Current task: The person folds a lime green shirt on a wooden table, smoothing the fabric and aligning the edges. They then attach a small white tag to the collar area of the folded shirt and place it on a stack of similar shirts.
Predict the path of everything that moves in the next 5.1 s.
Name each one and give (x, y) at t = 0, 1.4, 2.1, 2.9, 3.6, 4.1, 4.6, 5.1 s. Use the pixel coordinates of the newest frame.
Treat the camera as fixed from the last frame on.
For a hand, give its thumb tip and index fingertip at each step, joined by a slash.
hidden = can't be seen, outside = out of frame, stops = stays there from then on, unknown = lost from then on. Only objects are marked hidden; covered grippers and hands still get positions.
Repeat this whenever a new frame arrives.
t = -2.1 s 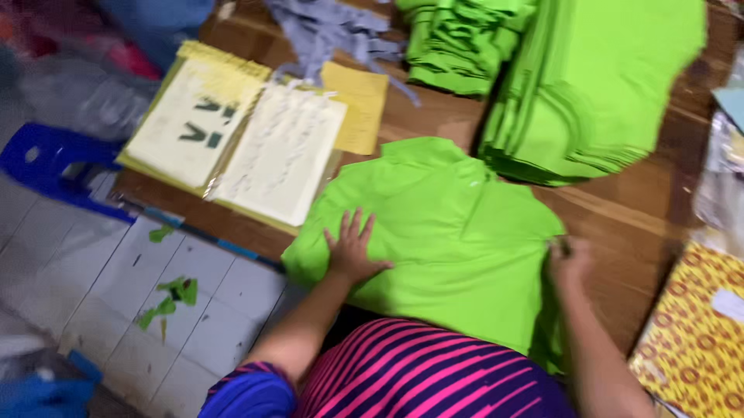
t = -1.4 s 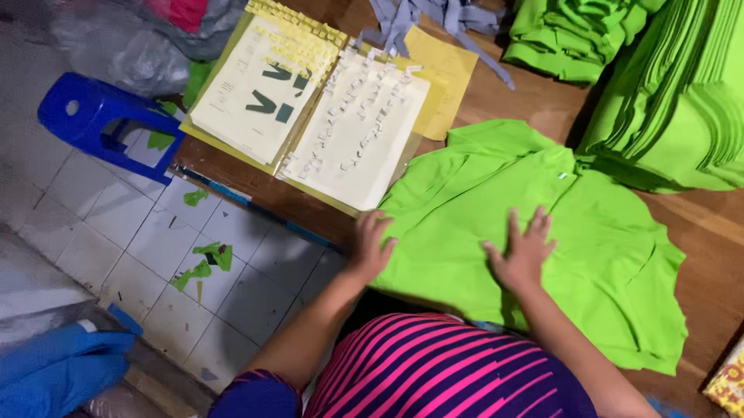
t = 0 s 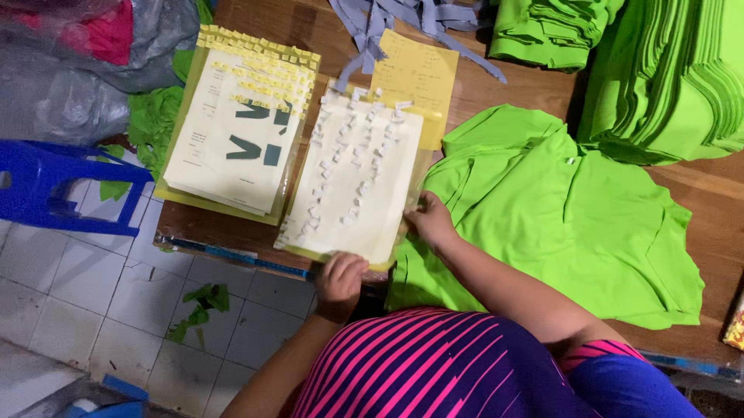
lime green shirt: (546, 226) (546, 226) (546, 226) (546, 226) (546, 226) (546, 226) (541, 239) (529, 234)
sheet of white tags in plastic sleeve: (352, 180) (332, 209) stops
small white tag: hidden (378, 137) (400, 126) (619, 215) (654, 240) (640, 226) (683, 195) (662, 183)
left hand: (365, 270)/(367, 268) (359, 310)/(359, 299) (362, 313)/(365, 294) (498, 290)/(498, 247) (571, 310)/(585, 270) (573, 311)/(589, 270) (561, 308)/(594, 266) (562, 309)/(587, 267)
right hand: (406, 219)/(412, 205) (387, 138)/(388, 139) (406, 131)/(401, 128) (616, 223)/(625, 221) (643, 252)/(659, 248) (626, 237)/(646, 230) (673, 208)/(687, 203) (638, 190)/(657, 185)

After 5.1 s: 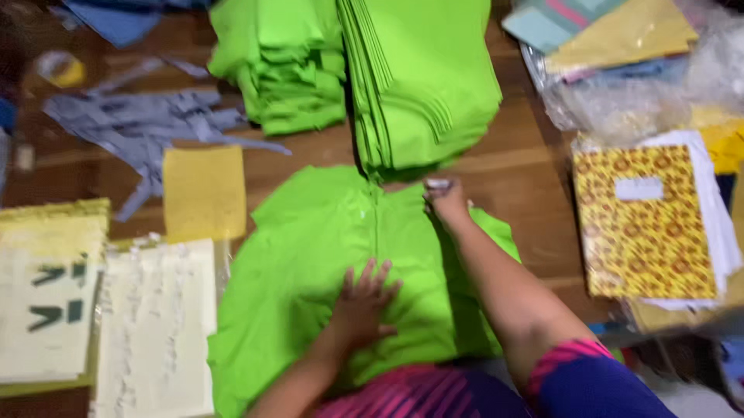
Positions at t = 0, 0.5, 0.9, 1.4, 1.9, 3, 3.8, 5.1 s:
small white tag: (437, 183) (431, 188) (422, 201) (408, 238) (403, 240) (411, 237) stops
small white tag: hidden hidden hidden hidden hidden hidden (143, 254) (503, 271)
left hand: (395, 341)/(401, 289) (399, 304)/(397, 267) (390, 279)/(377, 237) (393, 278)/(378, 237) (388, 281)/(374, 240) (271, 389)/(253, 348) (237, 410)/(222, 360) (425, 372)/(431, 359)
right hand: (426, 196)/(439, 186) (422, 210)/(439, 192) (423, 213)/(431, 205) (405, 245)/(413, 246) (408, 245)/(425, 242) (187, 265)/(187, 264) (186, 250)/(186, 250) (494, 306)/(507, 274)

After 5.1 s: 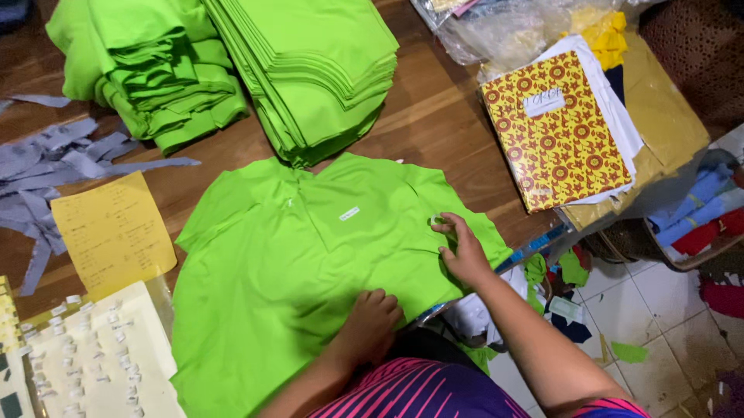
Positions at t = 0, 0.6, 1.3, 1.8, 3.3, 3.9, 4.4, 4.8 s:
lime green shirt: (325, 261) (327, 264) (323, 264) (313, 270) (320, 259) (326, 262) (335, 265) (333, 271)
small white tag: (436, 221) (453, 230) (388, 221) (344, 214) (350, 213) stops
left hand: (394, 339)/(396, 325) (378, 300)/(380, 301) (283, 304)/(269, 294) (274, 305)/(242, 287) (379, 253)/(359, 224) (425, 330)/(429, 302) (405, 283)/(406, 268) (417, 239)/(422, 249)
right hand: (441, 255)/(444, 222) (477, 272)/(460, 231) (316, 364)/(280, 344) (354, 215)/(349, 212) (479, 229)/(478, 226) (494, 260)/(499, 256) (487, 225)/(486, 224) (457, 227)/(456, 207)

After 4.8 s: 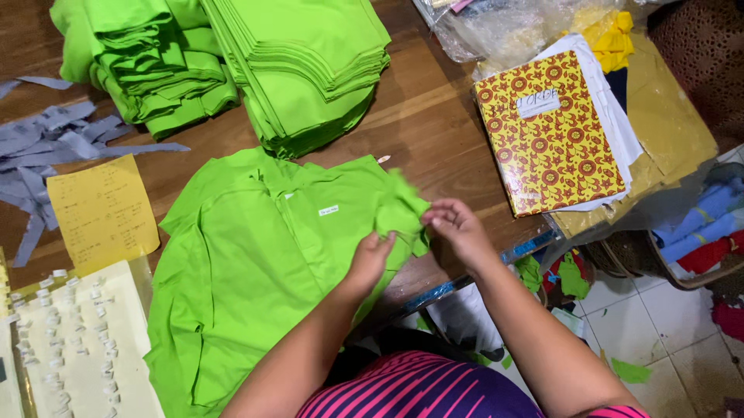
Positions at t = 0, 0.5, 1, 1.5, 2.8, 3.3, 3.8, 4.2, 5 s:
lime green shirt: (291, 261) (283, 264) (298, 256) (301, 255) (266, 262) (285, 262) (245, 272) (255, 270) (229, 276)
left hand: (391, 237)/(396, 247) (405, 253)/(416, 245) (407, 335)/(416, 294) (375, 325)/(381, 309) (374, 310)/(359, 279) (269, 355)/(272, 331) (242, 373)/(232, 367) (199, 387)/(199, 358) (195, 335)/(191, 322)
right hand: (434, 227)/(435, 207) (407, 205)/(407, 185) (441, 246)/(446, 197) (431, 236)/(438, 230) (384, 179)/(387, 164) (453, 210)/(449, 188) (226, 393)/(196, 392) (411, 230)/(402, 202) (273, 285)/(268, 264)

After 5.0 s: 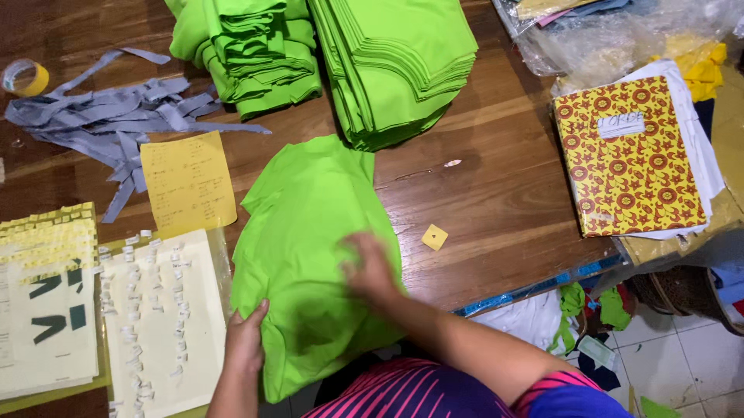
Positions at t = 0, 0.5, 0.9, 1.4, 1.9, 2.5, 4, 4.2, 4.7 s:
lime green shirt: (316, 255) (306, 258) (306, 257) (345, 241) (377, 243) (379, 243) stops
small white tag: hidden hidden hidden hidden hidden hidden hidden (169, 245) (421, 204)
left hand: (269, 307)/(263, 295) (262, 293)/(262, 301) (259, 300)/(264, 292) (270, 297)/(270, 295) (289, 292)/(282, 288) (307, 285)/(305, 304) (292, 326)/(285, 294) (300, 324)/(279, 288) (315, 323)/(283, 286)
right hand: (347, 270)/(343, 249) (294, 308)/(297, 309) (376, 224)/(378, 210) (490, 198)/(486, 182) (437, 236)/(433, 222) (395, 208)/(401, 183) (188, 242)/(197, 240) (190, 246)/(185, 243) (431, 207)/(430, 210)

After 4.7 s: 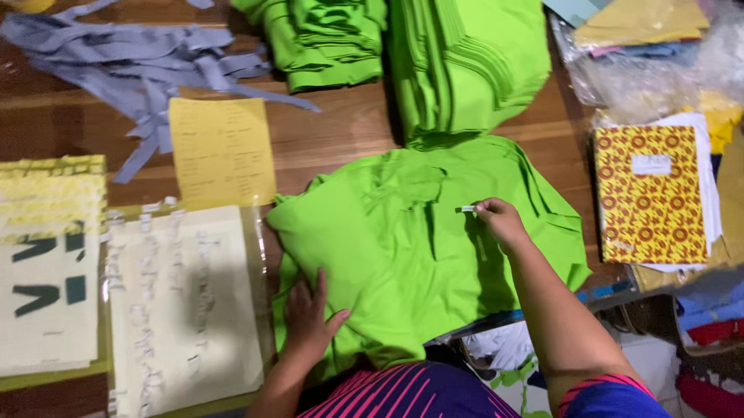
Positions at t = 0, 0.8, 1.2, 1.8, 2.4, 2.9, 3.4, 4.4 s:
lime green shirt: (424, 250) (424, 250) (424, 250) (448, 241) (443, 245) (447, 244) (461, 244) (456, 245)
left hand: (350, 318)/(321, 278) (344, 317)/(314, 276) (345, 316)/(314, 276) (386, 298)/(368, 256) (371, 311)/(353, 287) (352, 330)/(357, 294) (461, 305)/(463, 277) (411, 314)/(406, 267)
right hand: (476, 213)/(475, 216) (456, 216)/(472, 215) (477, 208)/(489, 209) (448, 274)/(464, 220) (379, 345)/(359, 289) (555, 276)/(570, 281) (477, 243)/(471, 234) (576, 257)/(596, 248)

